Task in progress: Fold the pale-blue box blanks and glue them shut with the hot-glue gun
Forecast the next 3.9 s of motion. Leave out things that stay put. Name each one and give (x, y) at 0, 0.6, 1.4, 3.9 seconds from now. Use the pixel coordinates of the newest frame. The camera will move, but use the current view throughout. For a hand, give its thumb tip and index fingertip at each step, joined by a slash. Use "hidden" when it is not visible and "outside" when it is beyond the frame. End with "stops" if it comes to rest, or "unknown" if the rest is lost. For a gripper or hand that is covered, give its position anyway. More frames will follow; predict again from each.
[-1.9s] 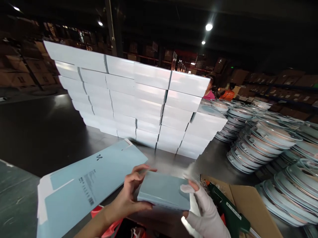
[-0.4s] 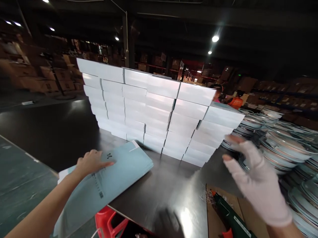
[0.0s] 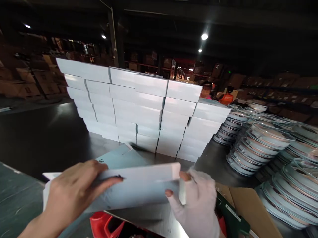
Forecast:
pale-blue box blank: (132, 186) (159, 205) (176, 188) (175, 189)
left hand: (116, 172)/(102, 170) (155, 196)/(164, 175) (154, 173)/(164, 166) (159, 190)/(164, 172)
right hand: (172, 187)/(179, 175) (187, 178)/(188, 174) (190, 182)/(198, 161) (233, 210)/(233, 194)

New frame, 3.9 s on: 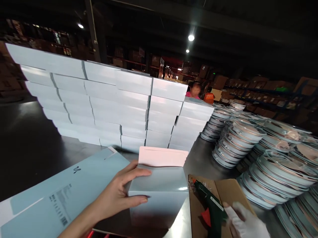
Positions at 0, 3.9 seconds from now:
pale-blue box blank: (160, 190) (160, 201)
left hand: (144, 194)/(149, 174) (146, 219)/(153, 174)
right hand: (216, 202)/(216, 187) (211, 147)/(206, 143)

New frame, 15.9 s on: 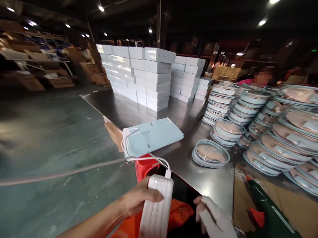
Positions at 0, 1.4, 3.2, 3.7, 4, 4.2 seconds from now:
white power bank with cable: (157, 206) (179, 162) (179, 152) (175, 150) stops
left hand: (163, 201)/(167, 193) (185, 172)/(193, 160) unknown
right hand: (196, 201)/(191, 205) (207, 195)/(199, 200) (180, 162)/(186, 149) (173, 159)/(181, 147) (185, 157)/(192, 143) (207, 163)/(205, 151)

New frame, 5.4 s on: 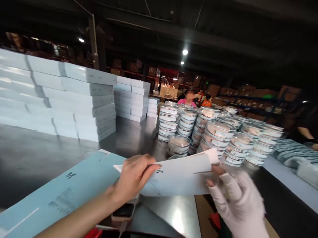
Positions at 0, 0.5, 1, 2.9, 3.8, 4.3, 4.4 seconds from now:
pale-blue box blank: (171, 176) (192, 175) (187, 187) (203, 187) (190, 203) (193, 204) (196, 208)
green hot-glue gun: (219, 223) (219, 223) (219, 223) hidden hidden (259, 222) (259, 222)
left hand: (159, 159)/(155, 167) (190, 199)/(178, 143) (178, 196)/(175, 180) (190, 199)/(199, 184) (170, 204)/(175, 184) (181, 197)/(174, 180) (181, 194)/(173, 176)

